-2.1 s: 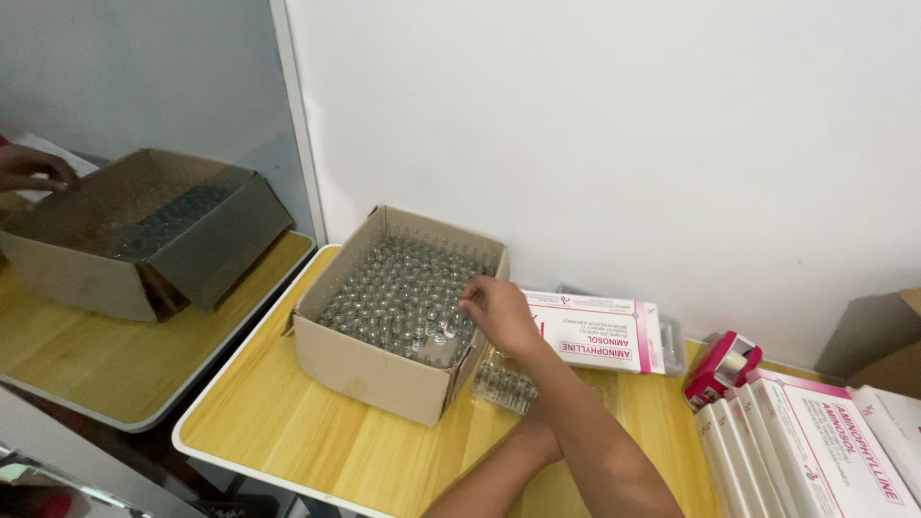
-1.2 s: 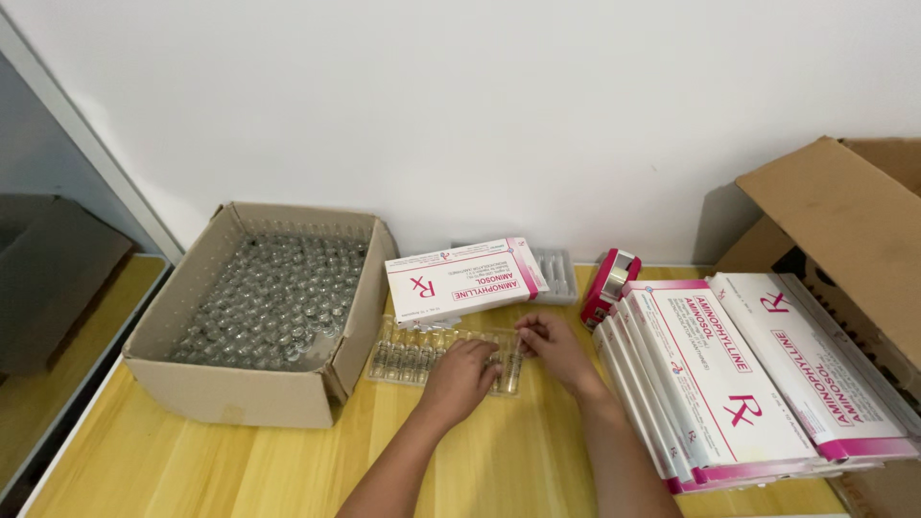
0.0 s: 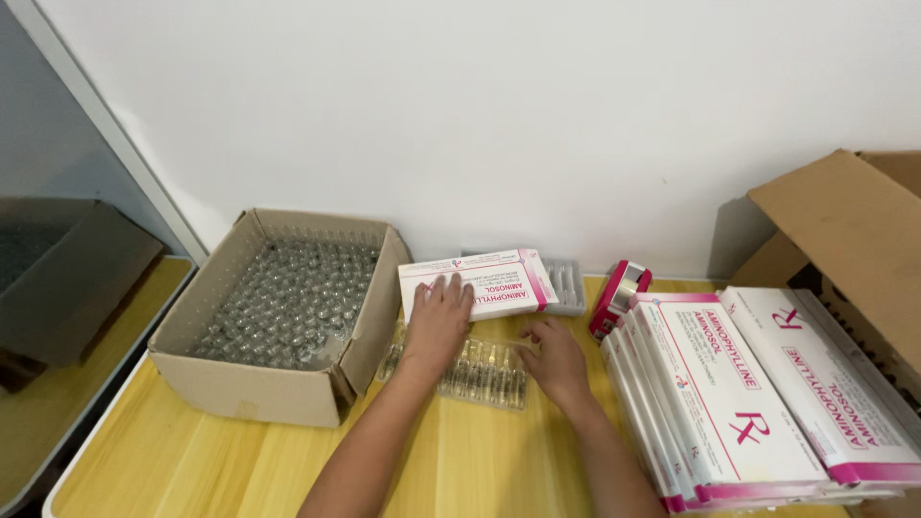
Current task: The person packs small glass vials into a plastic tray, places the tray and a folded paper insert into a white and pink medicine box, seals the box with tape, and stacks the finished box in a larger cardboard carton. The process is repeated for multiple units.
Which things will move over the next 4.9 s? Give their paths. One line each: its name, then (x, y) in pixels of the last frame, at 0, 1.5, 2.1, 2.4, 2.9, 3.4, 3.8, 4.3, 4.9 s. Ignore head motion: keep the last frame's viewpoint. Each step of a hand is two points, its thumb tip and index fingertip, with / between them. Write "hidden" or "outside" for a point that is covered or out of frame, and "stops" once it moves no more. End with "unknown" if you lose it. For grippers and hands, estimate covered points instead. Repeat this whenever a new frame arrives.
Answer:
clear plastic tray of vials: (460, 370) (464, 394) stops
white and pink medicine box: (478, 285) (504, 268) stops
folded paper insert: hidden (441, 321) (499, 305) (511, 321) (504, 324) (511, 327) (498, 325) (523, 330) (519, 345)
left hand: (458, 318)/(468, 282) (420, 322)/(423, 323) (474, 305)/(468, 314) (492, 329)/(481, 336) (533, 361)/(505, 316) (490, 323)/(497, 321) (505, 333)/(506, 335) (484, 336)/(474, 309) (482, 321)/(493, 339)
right hand: (521, 352)/(525, 337) (500, 338)/(501, 304) (521, 320)/(510, 306) (532, 328)/(521, 320) (513, 342)/(514, 343) (519, 336)/(517, 331) (508, 347)/(509, 344) (551, 315)/(552, 313) (536, 338)/(516, 317)

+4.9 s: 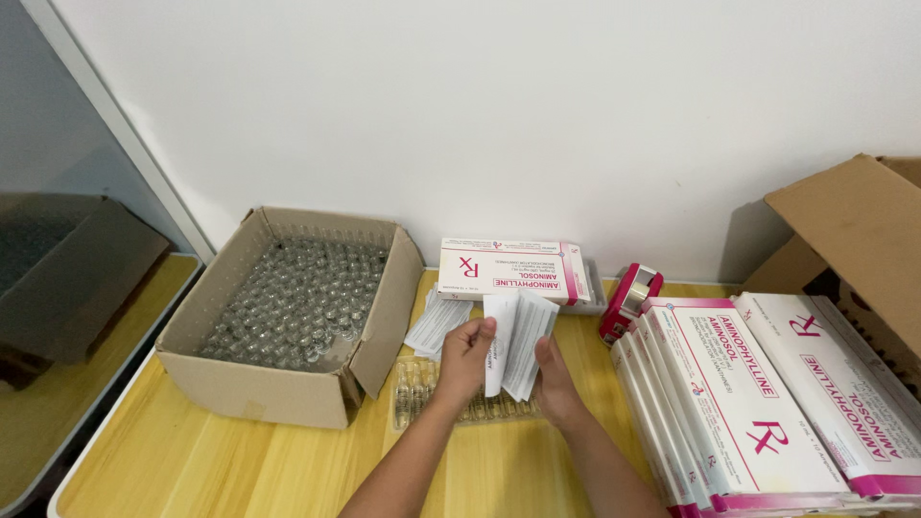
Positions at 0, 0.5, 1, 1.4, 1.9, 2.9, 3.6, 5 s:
clear plastic tray of vials: (472, 397) (472, 397) (483, 389) (509, 399) (482, 401) (533, 384) (557, 432) (541, 471)
white and pink medicine box: (514, 270) (514, 270) (514, 270) (521, 273) (528, 286) (394, 474) (363, 471) (344, 472)
folded paper insert: (528, 345) (523, 349) (471, 396) (478, 397) (469, 393) (523, 373) (524, 425) (516, 466)
folded paper insert: (497, 340) (436, 327) (462, 323) (471, 328) (492, 338) stops
left hand: (491, 320)/(501, 339) (505, 350)/(490, 312) (474, 345)/(470, 312) (517, 319)/(529, 249) (534, 295)/(532, 205) (463, 514)/(489, 470) (426, 509)/(455, 496) outside/(427, 405)
right hand: (545, 338)/(524, 317) (535, 334)/(522, 335) (494, 397)/(496, 358) (488, 455)/(467, 394) (484, 435)/(465, 387) (530, 417)/(519, 364) (537, 469)/(514, 414) (542, 512)/(506, 459)

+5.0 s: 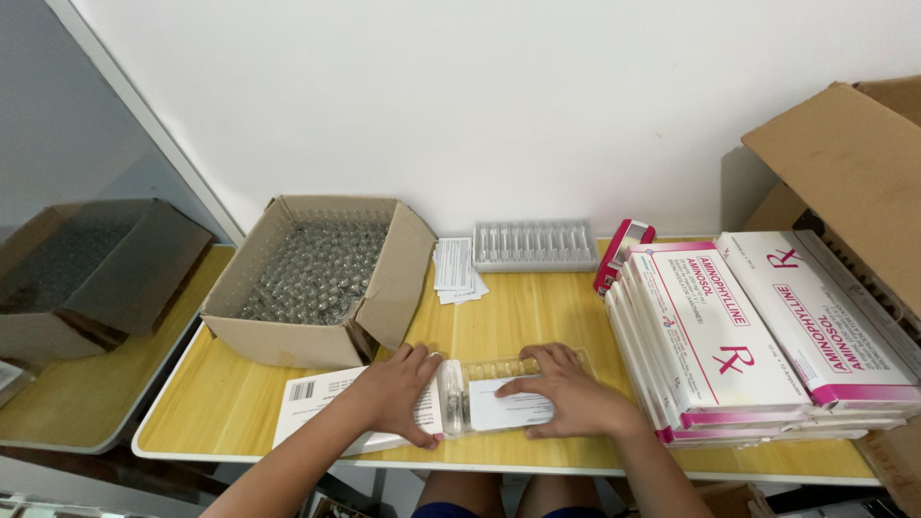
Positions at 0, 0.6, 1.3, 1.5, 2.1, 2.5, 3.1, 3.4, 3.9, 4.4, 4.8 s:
clear plastic tray of vials: (515, 393) (503, 382) (488, 381) hidden hidden hidden hidden hidden hidden hidden hidden
white and pink medicine box: (357, 410) (353, 402) (381, 403) (402, 400) (481, 317) (477, 315) (471, 318) (467, 321) (467, 321) (461, 325) (474, 326)
folded paper insert: (508, 403) (493, 390) (490, 388) hidden hidden hidden hidden hidden hidden hidden hidden
left hand: (432, 451)/(429, 356) (425, 442)/(427, 350) (449, 442)/(453, 344) (465, 436)/(469, 338) (539, 320)/(458, 234) (537, 293)/(436, 237) (523, 295)/(424, 248) (519, 294)/(422, 254) (520, 296)/(426, 258) (504, 288)/(427, 262) (515, 311)/(456, 260)
right hand: (532, 440)/(500, 398) (514, 429)/(487, 384) (508, 376)/(527, 339) (517, 361)/(520, 337) (536, 277)/(527, 252) (515, 266)/(496, 246) (501, 294)/(480, 264) (500, 291)/(480, 265) (473, 272)/(484, 270) (476, 276)/(484, 274) (491, 271)/(489, 268)

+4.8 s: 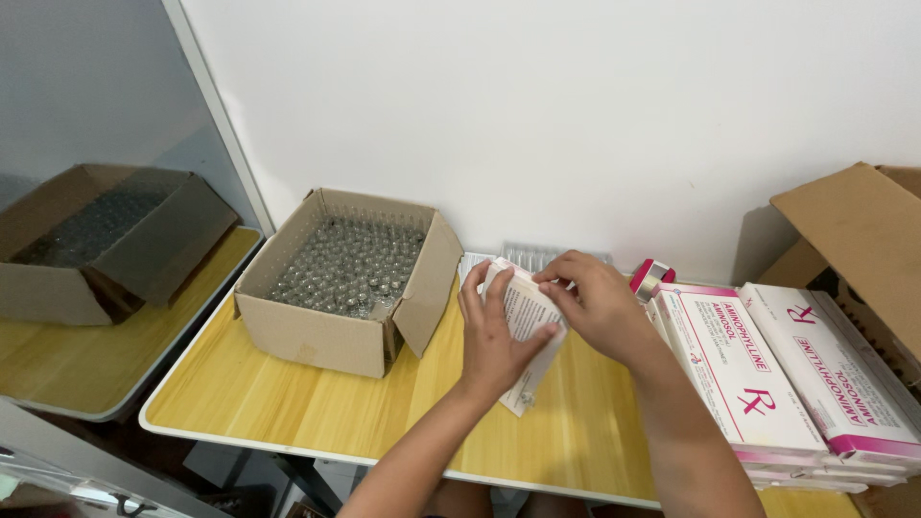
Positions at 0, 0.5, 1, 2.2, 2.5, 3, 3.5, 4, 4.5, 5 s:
left hand: (556, 326)/(507, 269) (521, 283)/(516, 272) (515, 283)/(509, 278) (498, 292)/(493, 278) (499, 293)/(494, 277) (497, 293)/(493, 279) (498, 294)/(491, 281) (498, 295)/(491, 284) (501, 299)/(491, 291) (502, 300)/(492, 293)
right hand: (542, 284)/(538, 281) (553, 276)/(543, 271) (543, 289)/(542, 278) (541, 300)/(539, 292) (542, 300)/(542, 293) (532, 300)/(538, 293) (526, 292)/(534, 282) (534, 296)/(536, 285) (533, 302)/(536, 292) (534, 294)/(538, 286)

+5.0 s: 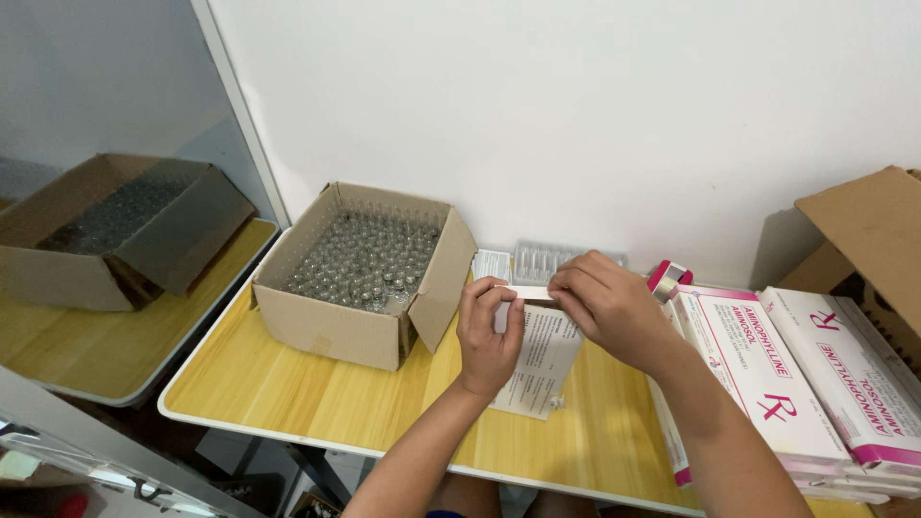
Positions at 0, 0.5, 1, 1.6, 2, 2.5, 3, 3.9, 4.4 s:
right hand: (554, 295)/(559, 287) (547, 302)/(553, 294) (555, 306)/(560, 296) (559, 292)/(564, 286) (556, 294)/(564, 287) (581, 315)/(576, 302) (594, 325)/(603, 317) (591, 315)/(592, 310) (589, 319)/(586, 320)

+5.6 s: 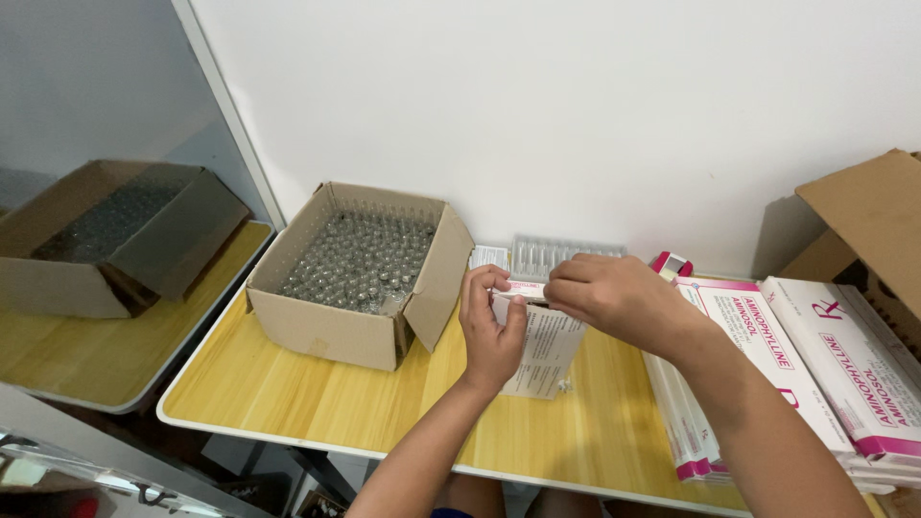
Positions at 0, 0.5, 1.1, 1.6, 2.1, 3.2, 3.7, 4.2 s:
white and pink medicine box: (538, 340) (537, 341) (538, 340) (535, 340) (545, 339) (513, 353) (513, 350) (516, 360)
pink tape dispenser: (669, 269) (669, 269) (669, 269) (669, 269) (669, 269) (679, 269) (658, 283) (655, 284)
left hand: (518, 298)/(506, 287) (522, 298)/(516, 291) (523, 298)/(516, 291) (523, 303)/(503, 272) (535, 321)/(511, 299) (664, 285)/(648, 283) (632, 287)/(619, 292) (631, 279)/(619, 286)
right hand: (554, 310)/(554, 295) (558, 310)/(557, 301) (546, 306)/(557, 290) (547, 310)/(556, 293) (567, 315)/(606, 276) (553, 315)/(571, 302) stops

